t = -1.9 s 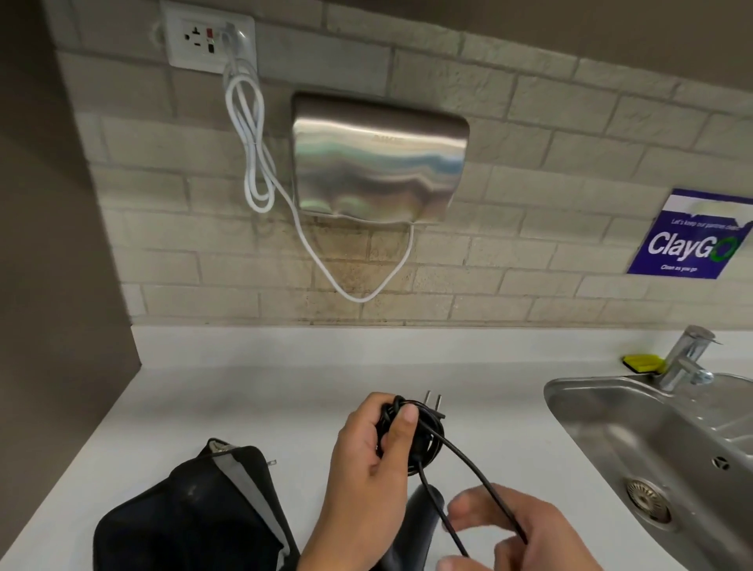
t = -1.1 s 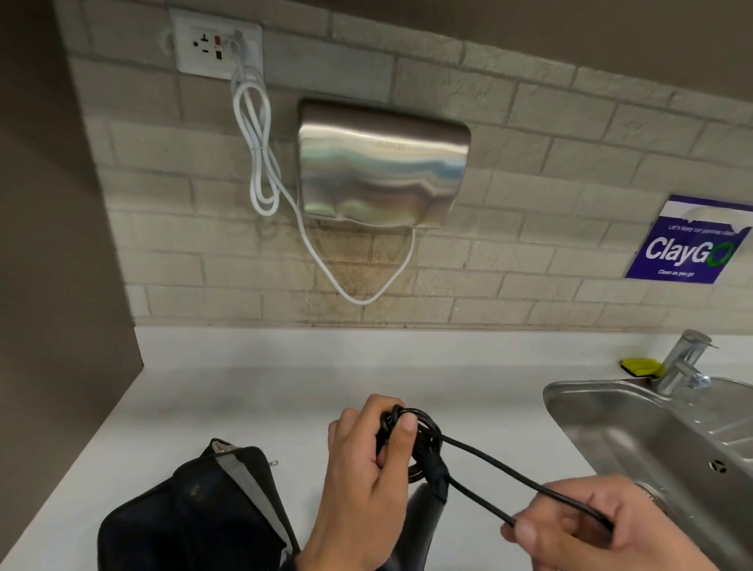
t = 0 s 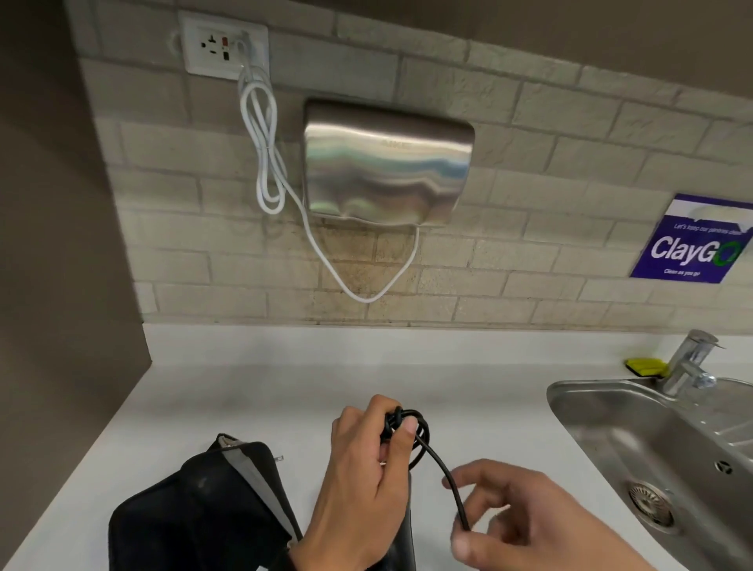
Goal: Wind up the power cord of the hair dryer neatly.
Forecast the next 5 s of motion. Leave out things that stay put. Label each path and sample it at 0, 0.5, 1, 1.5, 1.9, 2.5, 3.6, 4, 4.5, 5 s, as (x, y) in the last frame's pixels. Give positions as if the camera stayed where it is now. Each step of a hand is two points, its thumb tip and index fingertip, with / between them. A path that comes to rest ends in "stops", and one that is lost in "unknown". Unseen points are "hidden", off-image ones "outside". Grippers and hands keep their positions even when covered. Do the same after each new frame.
black hair dryer: (400, 551) (407, 531) (447, 539) (431, 540) (417, 541) (403, 538) (408, 543) (411, 551) (398, 553) outside
black power cord with plug: (412, 438) (419, 451) (436, 474) (419, 460) (422, 459) (414, 447) (422, 452) (424, 460) (414, 449) (438, 452)
left hand: (412, 431)/(416, 433) (415, 451)/(426, 445) (455, 486)/(433, 481) (426, 457)/(415, 461) (431, 429)/(444, 426) (417, 404)/(426, 449) (422, 427)/(425, 418) (421, 429)/(422, 441) (415, 421)/(417, 433) (435, 416)/(438, 449)
right hand: (446, 546)/(437, 501) (469, 451)/(453, 461) (447, 413)/(429, 417) (419, 490)/(418, 459) (443, 471)/(432, 472) (432, 458)/(435, 460) (517, 550)/(520, 532) (445, 540)/(459, 537) (424, 490)/(427, 507) (445, 466)/(452, 452)

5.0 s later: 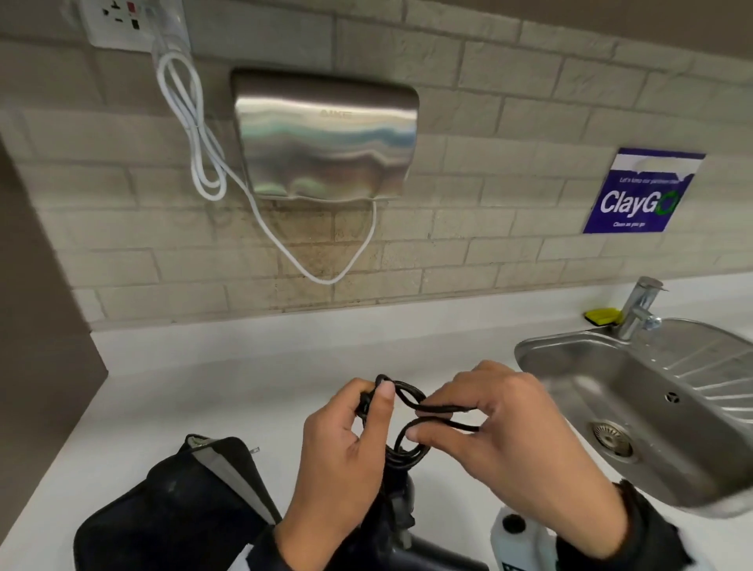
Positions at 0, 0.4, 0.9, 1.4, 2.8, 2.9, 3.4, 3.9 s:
black hair dryer: (388, 542) (389, 541) (385, 527) (399, 525) (358, 516) (360, 517) (382, 520) (378, 534)
black power cord with plug: (400, 421) (395, 415) (386, 409) (411, 425) (355, 404) (360, 410) (386, 422) (399, 442)
left hand: (394, 387)/(400, 419) (371, 382)/(387, 418) (351, 380)/(374, 420) (385, 396)/(397, 424) (331, 387)/(347, 370) (337, 388)/(355, 374) (370, 399)/(383, 389) (401, 414)/(402, 377)
right hand: (406, 434)/(414, 419) (408, 432)/(479, 372) (417, 522)/(414, 491) (411, 493)/(407, 439) (553, 568)/(532, 536) (521, 513)/(502, 515) (416, 470)/(416, 435) (450, 403)/(451, 421)

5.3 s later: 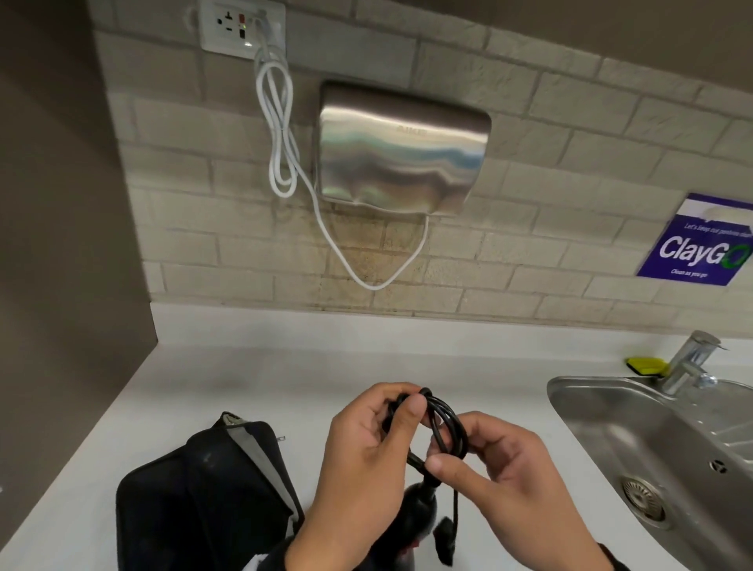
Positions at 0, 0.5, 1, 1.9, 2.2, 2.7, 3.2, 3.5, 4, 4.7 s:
black hair dryer: (402, 532) (412, 536) (417, 541) (405, 549) (392, 546) (400, 555) (398, 556) (398, 554) (399, 555) (419, 512)
black power cord with plug: (431, 433) (433, 436) (446, 442) (446, 451) (430, 446) (437, 468) (425, 464) (425, 457) (430, 467) (423, 438)
left hand: (422, 398)/(431, 396) (422, 389)/(435, 416) (445, 403)/(457, 401) (445, 408)/(453, 412) (435, 408)/(443, 407) (458, 444)/(446, 431) (421, 425)/(420, 426) (415, 414)/(427, 410) (427, 418)/(418, 430) (424, 417)/(410, 424)
right hand: (429, 464)/(436, 455) (434, 463)/(426, 451) (477, 485)/(505, 500) (589, 454)/(539, 402) (595, 420)/(526, 385) (583, 395)/(533, 379) (501, 449)/(495, 472) (508, 408)/(492, 423) (442, 428)/(416, 422) (410, 498)/(398, 486)

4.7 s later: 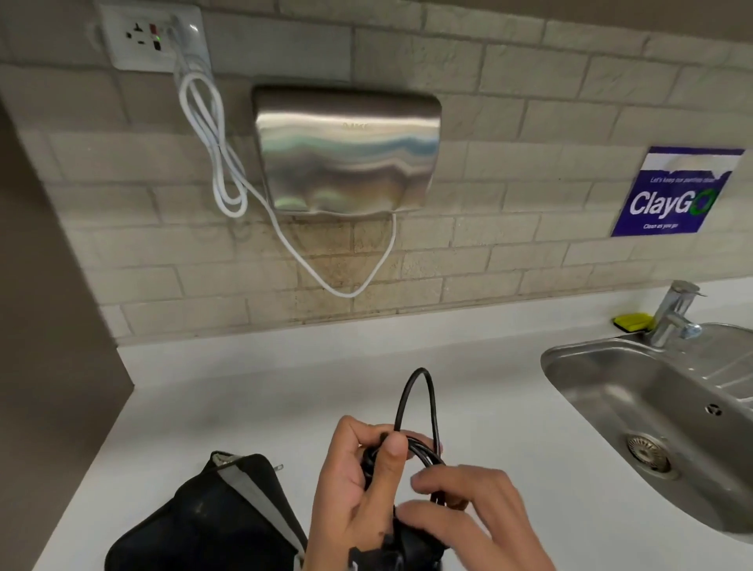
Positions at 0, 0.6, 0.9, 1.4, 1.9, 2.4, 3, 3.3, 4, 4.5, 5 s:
black hair dryer: (418, 553) (415, 548) (439, 546) (452, 552) (447, 561) outside (434, 567) outside (441, 565) outside outside
black power cord with plug: (412, 469) (409, 458) (426, 464) (455, 478) (444, 482) (444, 483) (439, 484) (439, 485) (440, 465) (461, 479) (446, 488)
left hand: (408, 449)/(399, 448) (400, 411)/(393, 420) (435, 443)/(423, 434) (489, 492)/(468, 442) (480, 468)/(458, 441) (478, 477)/(451, 445) (471, 465)/(439, 446) (468, 454)/(437, 438) (451, 426)/(429, 420) (471, 447)/(451, 438) (481, 480)/(453, 454)
right hand: (405, 543)/(391, 531) (575, 483)/(505, 439) (542, 435)/(488, 419) (682, 348)/(683, 334) (599, 361)/(588, 329) (491, 444)/(469, 432) (463, 452)/(410, 475) (472, 508)/(417, 488) (522, 529)/(495, 479) (650, 465)/(574, 422) (555, 392)/(573, 348)

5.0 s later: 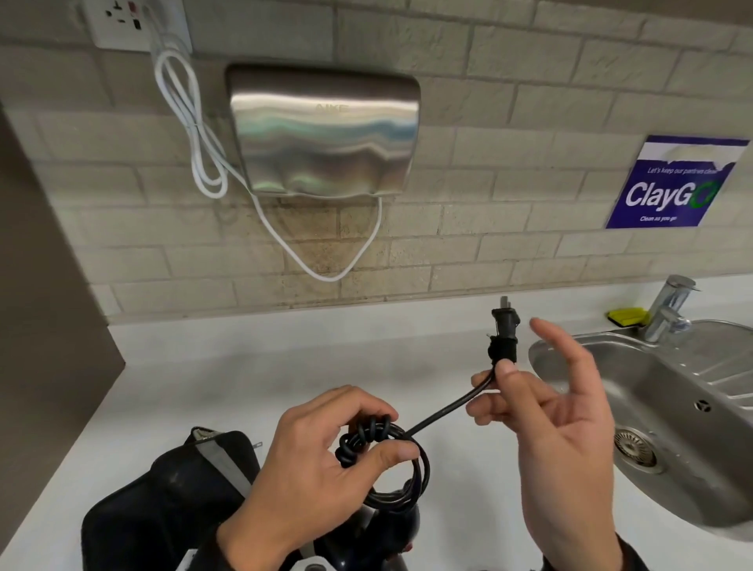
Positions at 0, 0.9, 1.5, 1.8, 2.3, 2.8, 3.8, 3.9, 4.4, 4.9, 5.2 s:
black hair dryer: (371, 542) (364, 539) (355, 536) (357, 542) (362, 550) (370, 549) (379, 544) (379, 545) (381, 542) (372, 539) (371, 543)
black power cord with plug: (386, 459) (384, 464) (374, 463) (375, 469) (377, 473) (382, 463) (397, 467) (397, 468) (395, 460) stops
left hand: (419, 452)/(398, 428) (410, 446)/(387, 434) (380, 422)/(362, 437) (379, 427)/(364, 442) (385, 432)/(379, 437) (405, 416)/(381, 432) (440, 467)/(415, 454) (438, 462)/(409, 456) (430, 443)/(408, 447) (379, 414)/(399, 431) (377, 407)/(400, 427)
right hand: (502, 371)/(522, 328) (410, 430)/(405, 415) (398, 436)/(394, 437) (387, 445)/(380, 443) (381, 467)/(360, 465) (391, 523)/(387, 463) (464, 397)/(456, 387) (457, 395)/(470, 380) (428, 447)/(421, 423) (437, 465)/(395, 439) (420, 465)/(382, 449)

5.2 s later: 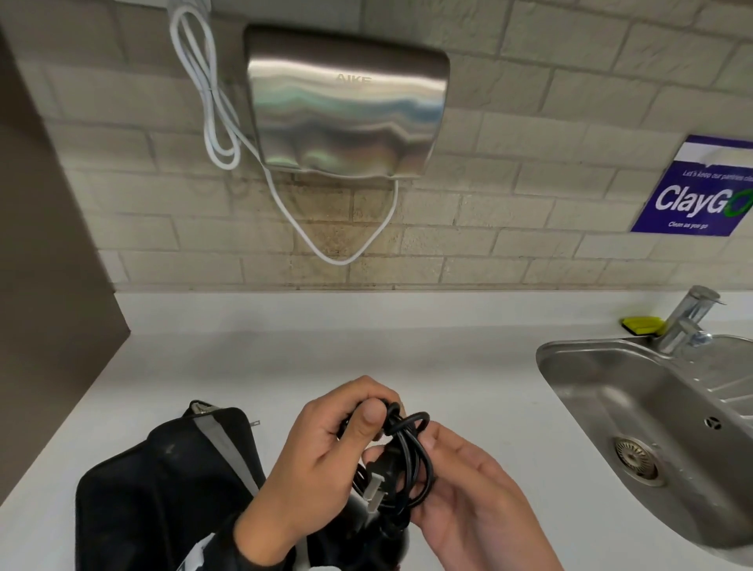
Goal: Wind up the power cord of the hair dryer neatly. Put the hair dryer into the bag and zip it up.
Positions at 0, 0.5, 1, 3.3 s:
left hand: (379, 400)/(402, 421) (397, 394)/(412, 418) (394, 389)/(407, 417) unknown
right hand: (420, 465)/(381, 443) (431, 451)/(394, 462) outside/(398, 523) unknown

